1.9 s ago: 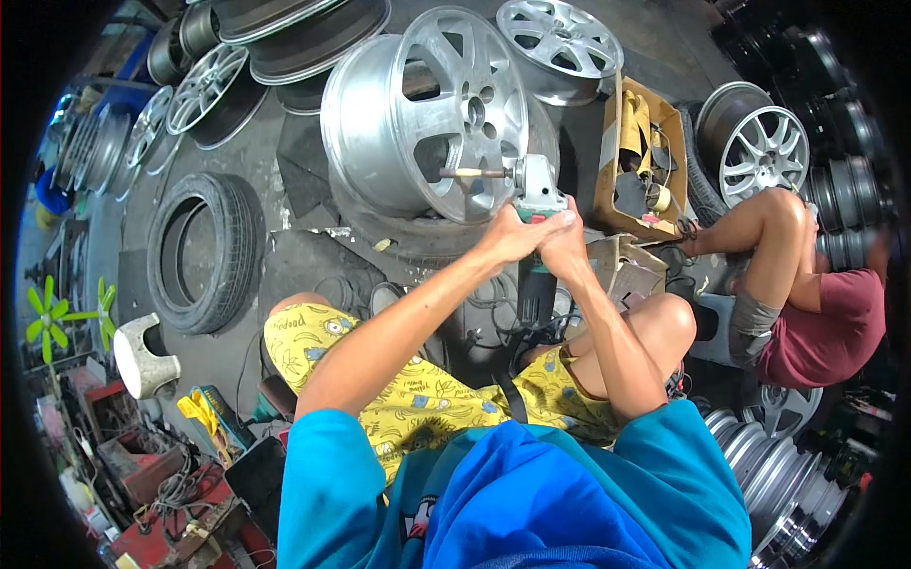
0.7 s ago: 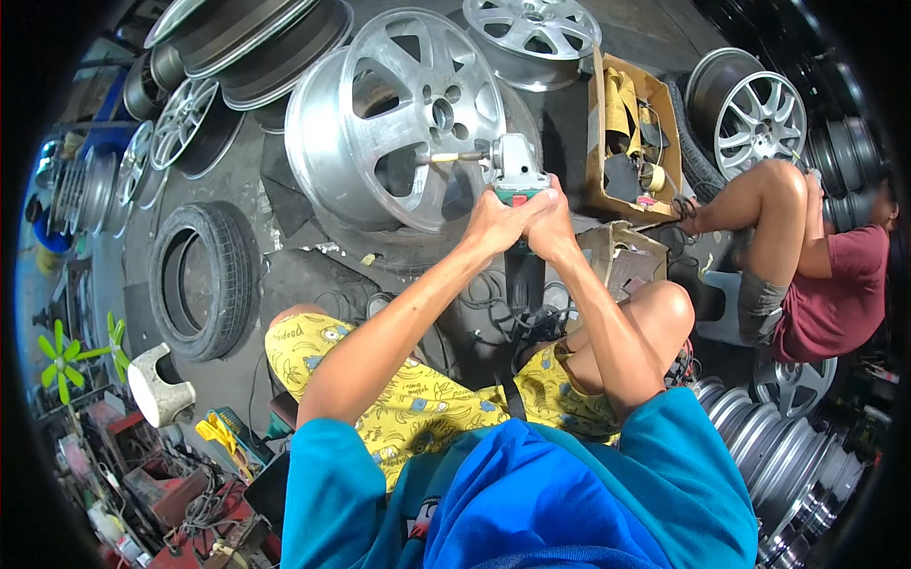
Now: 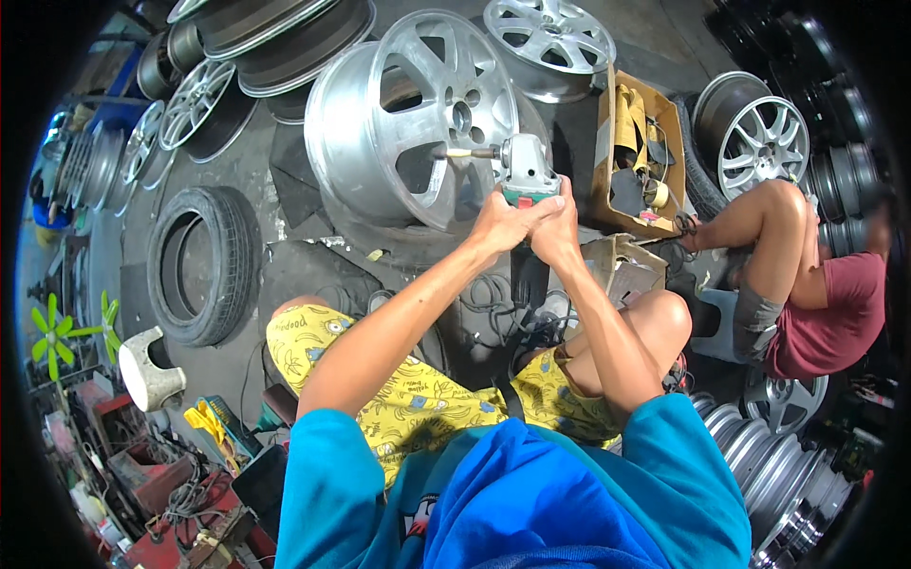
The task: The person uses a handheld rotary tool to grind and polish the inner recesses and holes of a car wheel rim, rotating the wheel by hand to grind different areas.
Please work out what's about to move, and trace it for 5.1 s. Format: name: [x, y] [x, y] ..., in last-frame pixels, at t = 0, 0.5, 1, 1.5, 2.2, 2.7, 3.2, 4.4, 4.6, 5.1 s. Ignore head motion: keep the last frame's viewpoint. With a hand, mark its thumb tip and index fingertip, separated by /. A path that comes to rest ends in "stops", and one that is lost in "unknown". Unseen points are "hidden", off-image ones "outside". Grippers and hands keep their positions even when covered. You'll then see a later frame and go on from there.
green angle grinder with sanding bit: [530, 199] [564, 205] [522, 188] [522, 184] [527, 192] [529, 184] [554, 190] [537, 174] stops
left hand: [561, 202]/[545, 204] [588, 217]/[546, 204] [550, 191]/[526, 174] [551, 187]/[534, 174] [552, 196]/[535, 185] [558, 188]/[540, 174] [579, 196]/[538, 191] [556, 173]/[540, 176] stops
right hand: [518, 209]/[544, 183] [540, 203]/[574, 195] [507, 190]/[543, 171] [508, 184]/[546, 166] [507, 195]/[548, 175] [507, 187]/[546, 173] [535, 187]/[568, 181] [520, 174]/[559, 171] [517, 176]/[556, 168] [532, 175]/[558, 168]

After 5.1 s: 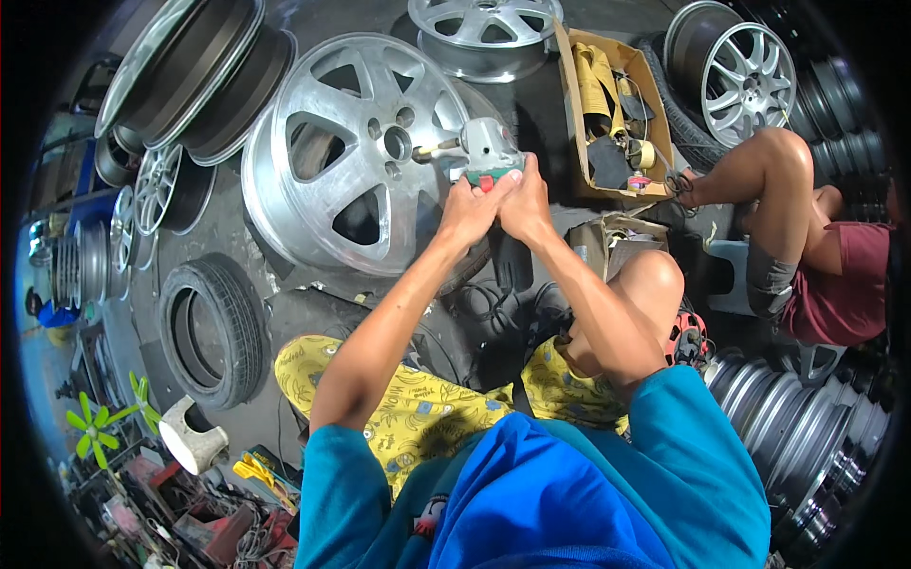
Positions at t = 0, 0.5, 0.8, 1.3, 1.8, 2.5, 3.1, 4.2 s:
green angle grinder with sanding bit: [492, 178] [499, 180] [507, 190] [505, 180] [497, 182] [514, 187] [512, 232] [504, 198]
left hand: [511, 178]/[495, 179] [519, 181]/[510, 178] [529, 187]/[518, 181] [527, 181]/[513, 175] [517, 178]/[509, 178] [533, 187]/[504, 188] [543, 242]/[515, 214] [532, 201]/[514, 192]
right hand: [487, 183]/[515, 166] [489, 189]/[518, 164] [492, 197]/[524, 174] [493, 183]/[524, 161] [496, 186]/[517, 168] [498, 190]/[521, 172] [491, 244]/[511, 204] [491, 209]/[504, 179]

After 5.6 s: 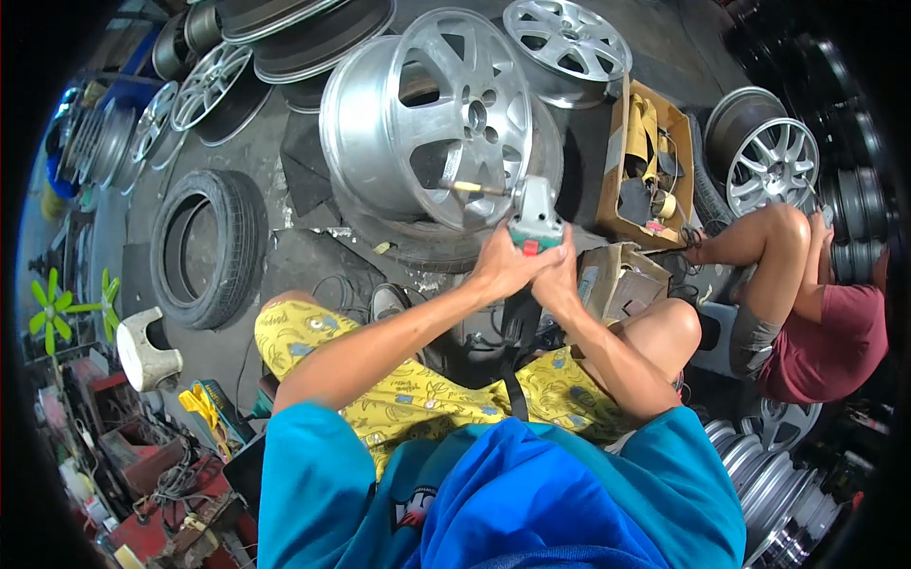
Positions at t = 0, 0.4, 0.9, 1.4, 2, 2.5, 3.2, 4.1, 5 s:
green angle grinder with sanding bit: [532, 242] [491, 265] [501, 267] [526, 227] [527, 225] [508, 264] [511, 262] [521, 265] [560, 241]
left hand: [557, 252]/[536, 232] [519, 279]/[497, 258] [524, 278]/[500, 258] [548, 241]/[530, 226] [553, 238]/[533, 224] [535, 276]/[513, 253] [538, 277]/[521, 255] [548, 283]/[514, 255] [530, 249]/[513, 254]
right hand: [517, 251]/[543, 223] [474, 273]/[509, 254] [484, 273]/[516, 252] [509, 234]/[541, 215] [512, 233]/[545, 212] [487, 269]/[523, 246] [493, 268]/[527, 247] [503, 269]/[527, 248] [539, 238]/[558, 217]

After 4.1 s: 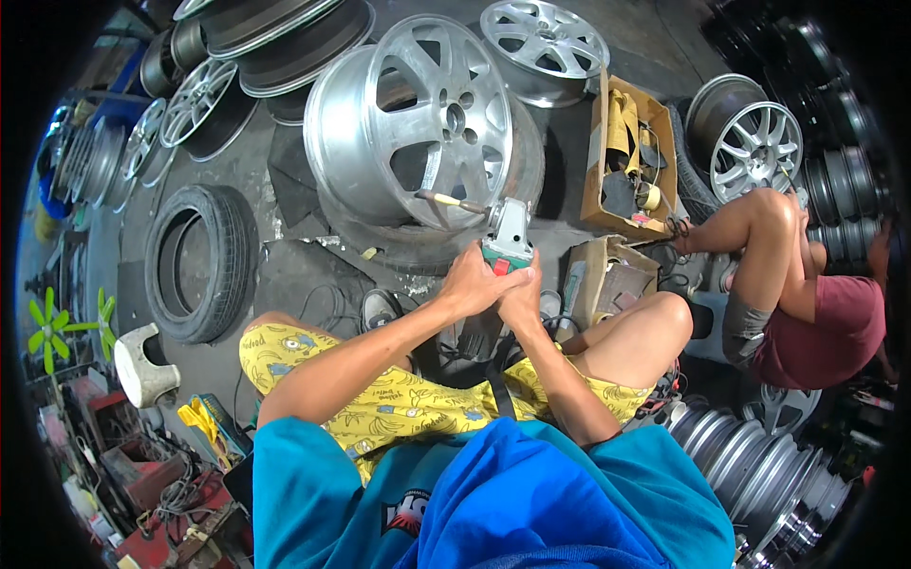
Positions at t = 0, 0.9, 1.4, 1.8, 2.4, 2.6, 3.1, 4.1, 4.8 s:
green angle grinder with sanding bit: [504, 263] [541, 237] [582, 209] [558, 210] [516, 202] [518, 228] [514, 202] stops
left hand: [530, 278]/[496, 253] [512, 246]/[497, 253] [448, 221]/[442, 234] [390, 172]/[372, 189] [412, 176]/[379, 199] [471, 256]/[432, 254] [544, 212]/[527, 211] [546, 216]/[538, 211] [542, 209]/[535, 210]
right hand: [487, 268]/[510, 246] [520, 234]/[538, 213] [562, 205]/[578, 189] [538, 211]/[558, 191] [501, 202]/[524, 183] [494, 229]/[519, 208] [500, 209]/[528, 187] [501, 215]/[530, 193] [497, 210]/[532, 185]

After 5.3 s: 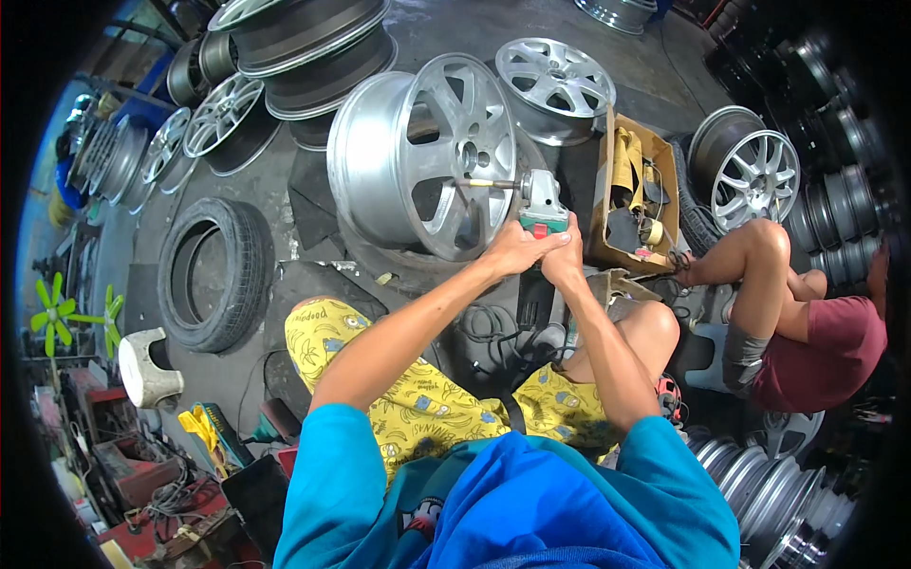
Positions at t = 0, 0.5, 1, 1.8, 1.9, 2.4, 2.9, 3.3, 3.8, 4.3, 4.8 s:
green angle grinder with sanding bit: [541, 229] [527, 235] [527, 228] [525, 265] [528, 258] [512, 280] [495, 293] [494, 287] [501, 282] [498, 296] [490, 284]
left hand: [563, 241]/[553, 237] [552, 240]/[543, 239] [551, 236]/[538, 240] [545, 268]/[524, 264] [549, 263]/[530, 259] [537, 293]/[521, 280] [512, 305]/[489, 295] [510, 300]/[489, 287] [522, 301]/[506, 282] [517, 308]/[499, 287] [507, 297]/[490, 281]
right hand: [524, 233]/[555, 214] [510, 237]/[539, 219] [510, 233]/[544, 211] [507, 262]/[523, 244] [507, 257]/[526, 240] [496, 286]/[521, 267] [478, 295]/[505, 283] [477, 289]/[504, 276] [481, 286]/[512, 273] [480, 298]/[509, 281] [474, 289]/[505, 275]

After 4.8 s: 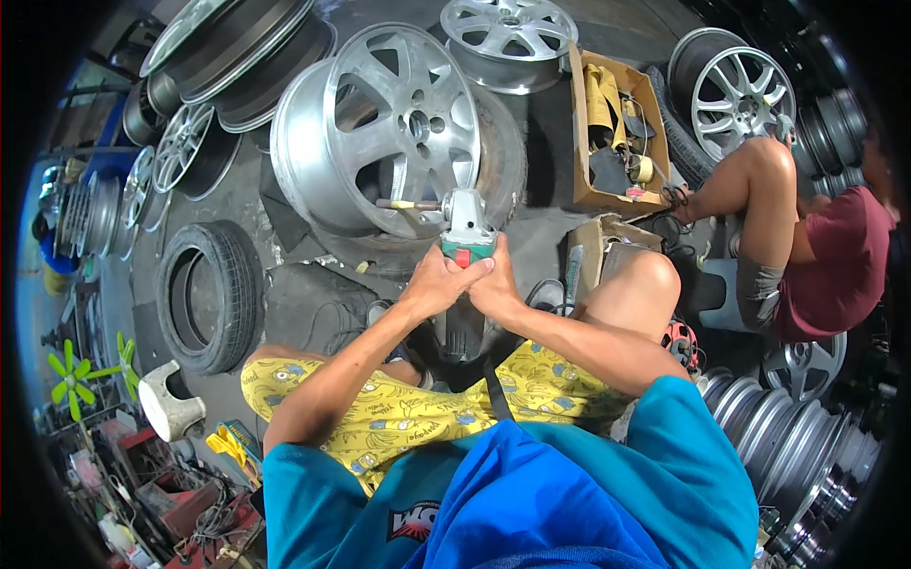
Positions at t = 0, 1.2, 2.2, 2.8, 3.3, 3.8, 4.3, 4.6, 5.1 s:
green angle grinder with sanding bit: [465, 255] [479, 255] [489, 253] [489, 219] [490, 211] [491, 196] [491, 215] [494, 243] [499, 227]
left hand: [485, 266]/[467, 251] [502, 269]/[482, 250] [511, 263]/[471, 264] [510, 231]/[494, 216] [510, 223]/[495, 212] [512, 203]/[501, 205] [514, 228]/[490, 216] [511, 247]/[487, 238] [517, 234]/[476, 234]
right hand: [447, 263]/[481, 241] [458, 265]/[489, 242] [470, 259]/[492, 240] [469, 228]/[503, 198] [469, 220]/[503, 192] [472, 204]/[504, 175] [471, 225]/[501, 198] [472, 249]/[498, 219] [485, 228]/[499, 208]

